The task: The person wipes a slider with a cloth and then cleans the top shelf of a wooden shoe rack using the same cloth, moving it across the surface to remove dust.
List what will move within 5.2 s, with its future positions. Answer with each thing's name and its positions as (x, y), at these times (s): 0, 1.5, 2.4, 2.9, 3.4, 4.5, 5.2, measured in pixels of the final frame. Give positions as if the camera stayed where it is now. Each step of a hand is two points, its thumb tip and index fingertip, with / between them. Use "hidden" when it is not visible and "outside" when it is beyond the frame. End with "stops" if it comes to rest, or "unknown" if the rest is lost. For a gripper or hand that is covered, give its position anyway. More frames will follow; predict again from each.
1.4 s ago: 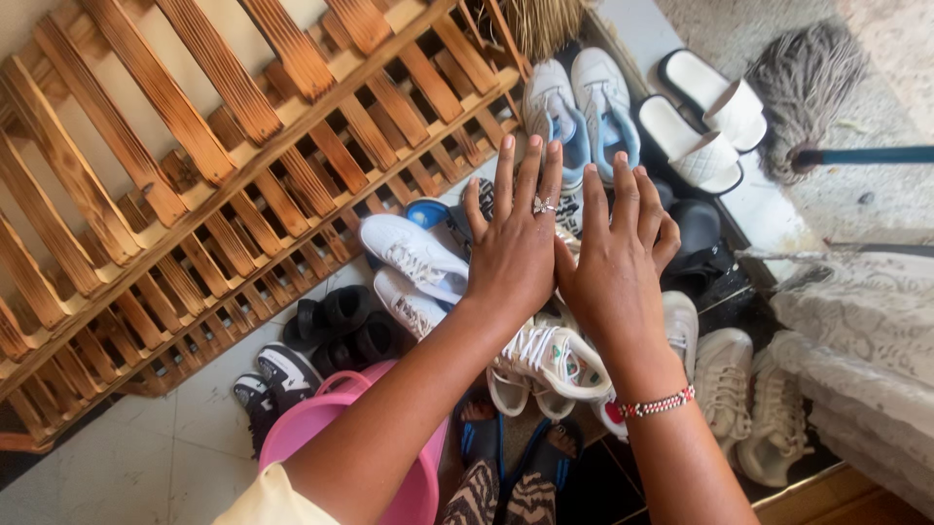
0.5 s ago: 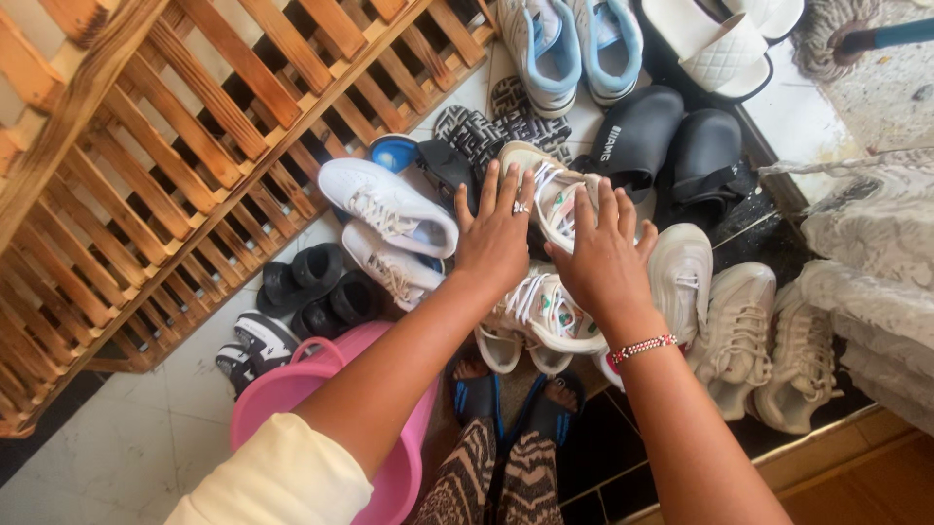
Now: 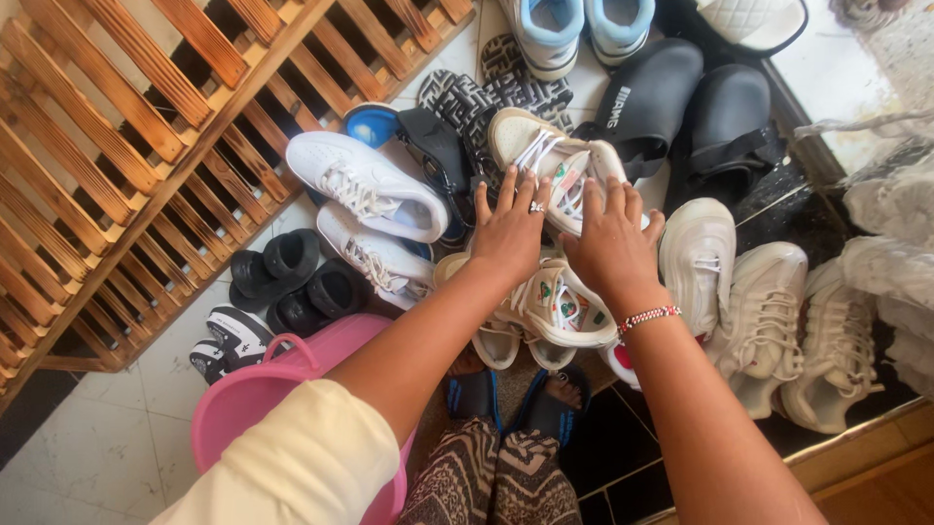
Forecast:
black and beige patterned slider: (460, 117) (460, 117) (460, 117) (445, 161) (450, 165) (225, 501) outside
left hand: (529, 233)/(543, 178) (510, 215)/(501, 158) (468, 214)/(455, 169) (472, 202)/(453, 153) (485, 215)/(441, 161) (455, 351)/(388, 298) (341, 395)/(367, 373)
right hand: (566, 242)/(593, 181) (535, 214)/(555, 158) (505, 193)/(517, 148) (489, 152)/(480, 139) (532, 158)/(514, 148) (462, 317)/(458, 290) (384, 426)/(357, 384)

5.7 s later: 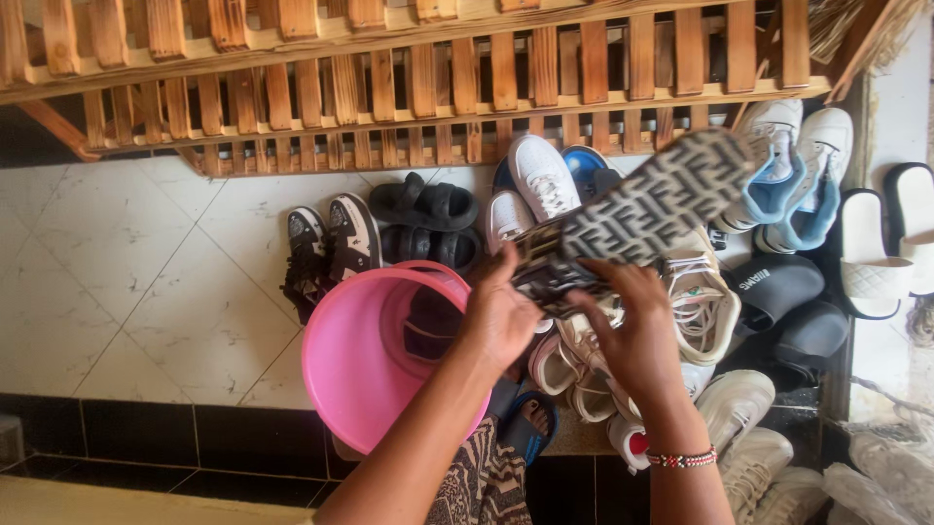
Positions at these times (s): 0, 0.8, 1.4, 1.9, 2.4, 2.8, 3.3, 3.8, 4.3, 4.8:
black and beige patterned slider: (620, 222) (670, 245) (697, 258) (586, 290) (517, 297) (492, 302) (487, 272) (501, 269) (481, 261) (424, 264)
pink plastic bucket: (397, 357) (397, 357) (397, 357) (397, 357) (397, 357) (397, 357) (411, 354) (407, 365) (458, 361) (461, 369)
left hand: (503, 240)/(541, 245) (639, 311)/(568, 213) (610, 324)/(567, 236) (575, 362)/(566, 311) (519, 310)/(508, 280) (497, 290)/(494, 273) (483, 288)/(488, 272) (494, 294)/(504, 285) (463, 278)/(472, 262) (402, 291)/(412, 278)
right hand: (571, 298)/(589, 264) (642, 269)/(656, 248) (598, 325)/(604, 289) (587, 364)/(571, 338) (547, 315)/(581, 268) (533, 325)/(602, 300) (522, 320)/(525, 316) (514, 317)/(505, 316) (556, 331)/(553, 321) (461, 349)/(469, 331)

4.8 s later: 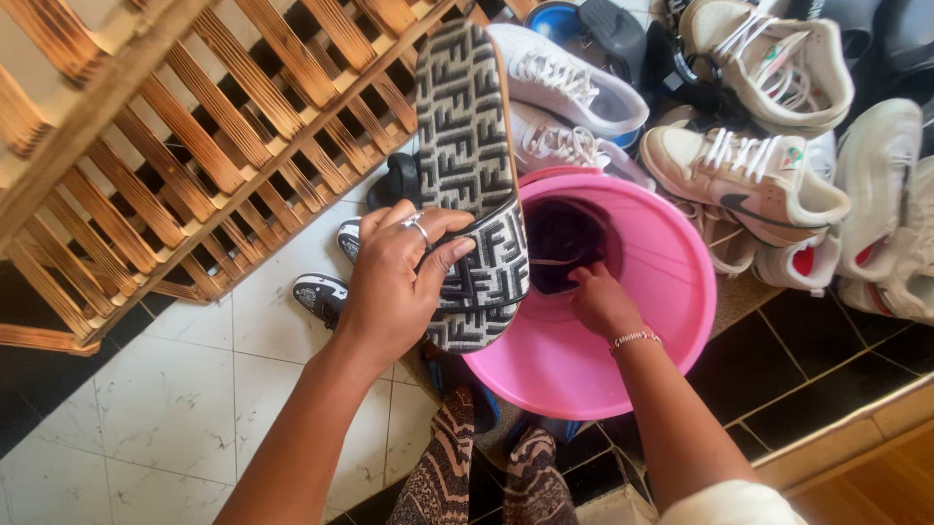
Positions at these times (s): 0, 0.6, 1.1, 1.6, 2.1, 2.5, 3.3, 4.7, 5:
black and beige patterned slider: (470, 187) (469, 184) (465, 181) (478, 229) (501, 256) (516, 289) (579, 243) (554, 262) (543, 262)
dark blue cloth with beige trim: (562, 245) (555, 226) (552, 216) (546, 240) (836, 309) outside (821, 362) hidden hidden
left hand: (470, 240)/(471, 221) (469, 246)/(474, 232) (466, 241)/(466, 228) (479, 267)/(480, 254) (496, 291)/(491, 267) (518, 310)/(514, 294) (576, 229)/(567, 224) (464, 243)/(529, 204) (457, 247)/(516, 207)
right hand: (574, 294)/(570, 273) (492, 267)/(504, 244) (548, 241)/(565, 234) (558, 263)/(537, 271) (673, 266)/(613, 247) (635, 275)/(628, 233) (620, 251)/(621, 284) (675, 310)/(669, 259) (668, 315)/(647, 311)

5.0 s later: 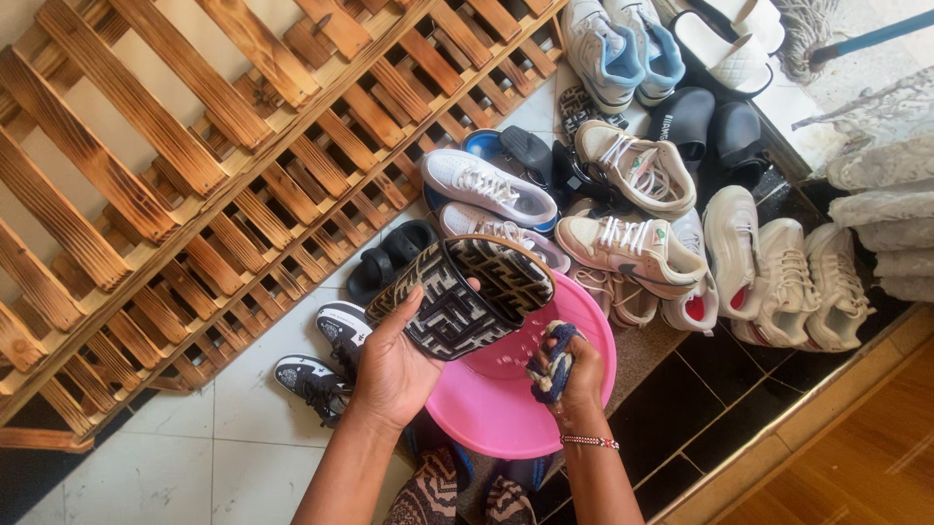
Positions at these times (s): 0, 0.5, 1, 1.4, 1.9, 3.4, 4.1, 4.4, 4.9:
black and beige patterned slider: (464, 295) (447, 298) (441, 286) (449, 283) (425, 300) (439, 289) (426, 285) (411, 285) (436, 288)
dark blue cloth with beige trim: (553, 363) (555, 374) (555, 323) (569, 353) (547, 358) (540, 341) (557, 366) (558, 386) (547, 380)
left hand: (415, 289)/(447, 266) (401, 293)/(430, 268) (396, 287)/(413, 262) (401, 288)/(426, 261) (371, 308)/(396, 280) (390, 296)/(411, 269) (375, 293)/(396, 267) (362, 294)/(384, 266) (381, 302)/(404, 271)
right hand: (565, 335)/(553, 334) (574, 326)/(564, 344) (583, 322)/(557, 311) (621, 335)/(555, 330) (581, 358)/(533, 323) (553, 314)/(532, 313) (551, 327)/(545, 339) (571, 323)/(553, 368) (564, 333)/(549, 349)

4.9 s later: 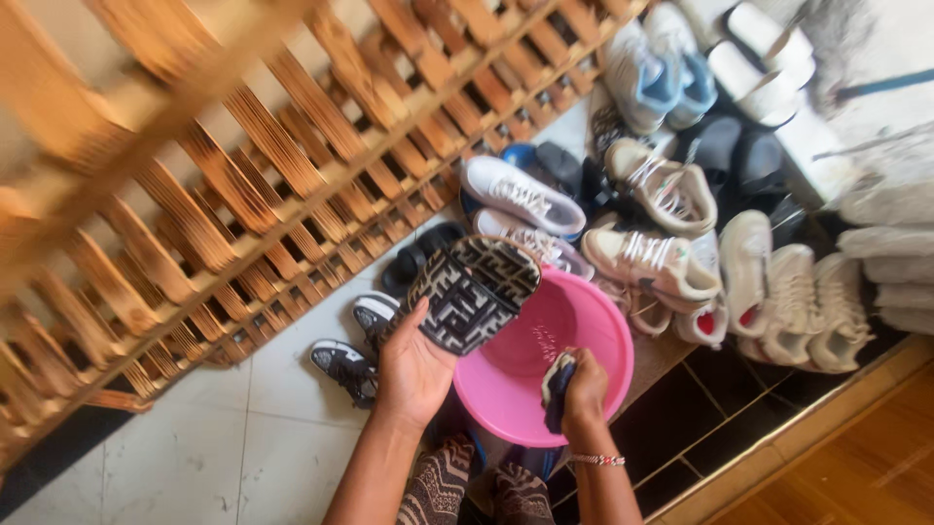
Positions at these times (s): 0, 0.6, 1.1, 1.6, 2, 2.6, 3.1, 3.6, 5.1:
black and beige patterned slider: (473, 293) (492, 313) (662, 195) outside hidden hidden hidden hidden hidden
dark blue cloth with beige trim: (558, 389) (543, 365) (604, 287) (810, 82) outside hidden hidden hidden hidden
left hand: (422, 300)/(443, 273) (419, 313)/(456, 288) (511, 198)/(620, 141) outside unknown
right hand: (580, 347)/(563, 361) (517, 362)/(563, 322) (591, 271)/(589, 240) (827, 59)/outside outside unknown

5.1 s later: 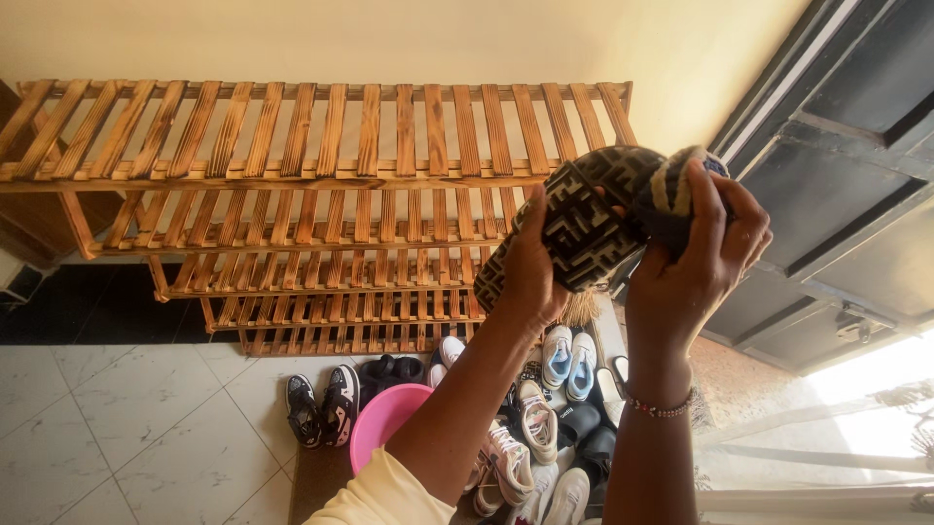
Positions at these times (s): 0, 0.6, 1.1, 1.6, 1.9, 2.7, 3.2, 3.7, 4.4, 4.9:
black and beige patterned slider: (576, 226) (555, 240) (524, 252) (535, 266) (526, 275) (533, 239) (567, 227) (573, 226) (572, 266) (618, 280)
dark blue cloth with beige trim: (677, 197) (670, 193) (631, 209) (625, 203) (592, 204) (607, 218) (568, 223) (648, 220) (609, 218) (595, 297)
left hand: (532, 191)/(582, 197) (566, 206)/(580, 205) (601, 263)/(602, 240) (606, 274)/(608, 247) (600, 292)/(602, 269) (604, 255)/(614, 240) (488, 195)/(605, 187) (512, 203)/(564, 170) (547, 226)/(572, 230) (545, 261)/(589, 278)
right hand: (681, 228)/(690, 183) (686, 229)/(686, 171) (647, 222)/(644, 180) (648, 218)/(659, 181) (612, 223)/(609, 180) (605, 239)/(612, 202) (590, 236)/(583, 207) (648, 228)/(684, 208) (638, 224)/(626, 203) (589, 309)/(591, 290)

